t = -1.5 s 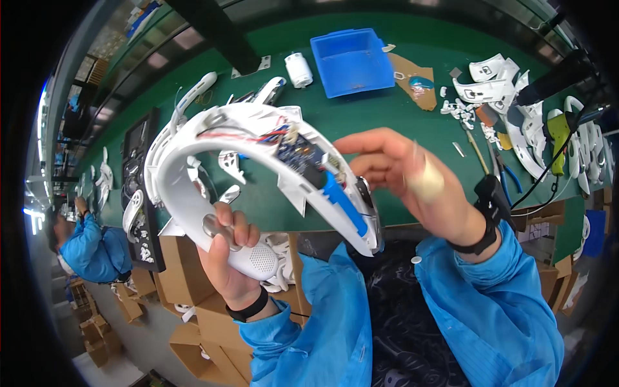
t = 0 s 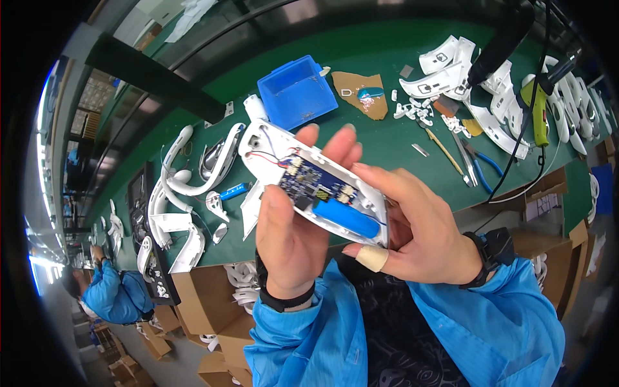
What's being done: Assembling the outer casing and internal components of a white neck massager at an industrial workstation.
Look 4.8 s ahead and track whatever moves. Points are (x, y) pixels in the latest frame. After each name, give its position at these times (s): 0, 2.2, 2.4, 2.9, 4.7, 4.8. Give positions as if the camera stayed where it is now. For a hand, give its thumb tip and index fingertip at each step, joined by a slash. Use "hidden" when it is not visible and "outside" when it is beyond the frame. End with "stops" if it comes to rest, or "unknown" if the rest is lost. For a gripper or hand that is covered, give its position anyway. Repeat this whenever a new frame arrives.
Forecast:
white neck massager body with exposed circuit board: (314, 184) (315, 186) (320, 186) (355, 176) (215, 292) (205, 297)
shiny chrome end cover: hidden hidden hidden hidden (306, 207) (286, 201)
left hand: (257, 189)/(306, 130) (357, 199)/(368, 185) (363, 205)/(376, 185) (399, 203)/(409, 182) (219, 328)/(226, 313) (210, 333)/(216, 318)
right hand: (356, 247)/(361, 167) (377, 305)/(414, 281) (379, 312)/(411, 288) (399, 306)/(433, 287) (288, 189)/(311, 185) (274, 183)/(286, 172)

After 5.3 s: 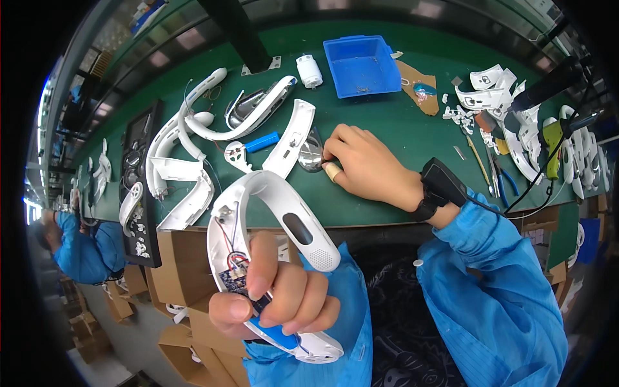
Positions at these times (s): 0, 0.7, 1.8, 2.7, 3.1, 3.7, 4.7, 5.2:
white neck massager body with exposed circuit board: (237, 256) (221, 277) (253, 277) (255, 273) (260, 273) (267, 271) (309, 247) (443, 174)
left hand: (235, 308)/(251, 286) (227, 330)/(237, 310) (262, 307)/(276, 290) (269, 298)/(287, 276) (273, 297)/(291, 276) (280, 298)/(295, 278) (277, 227)/(318, 213) (407, 123)/(454, 123)
right hand: (332, 166)/(335, 157) (274, 157)/(270, 152) (273, 141)/(271, 138) (269, 131)/(265, 128) (267, 132)/(266, 130) (278, 129)/(271, 122) (374, 203)/(376, 209) (454, 261)/(448, 180)

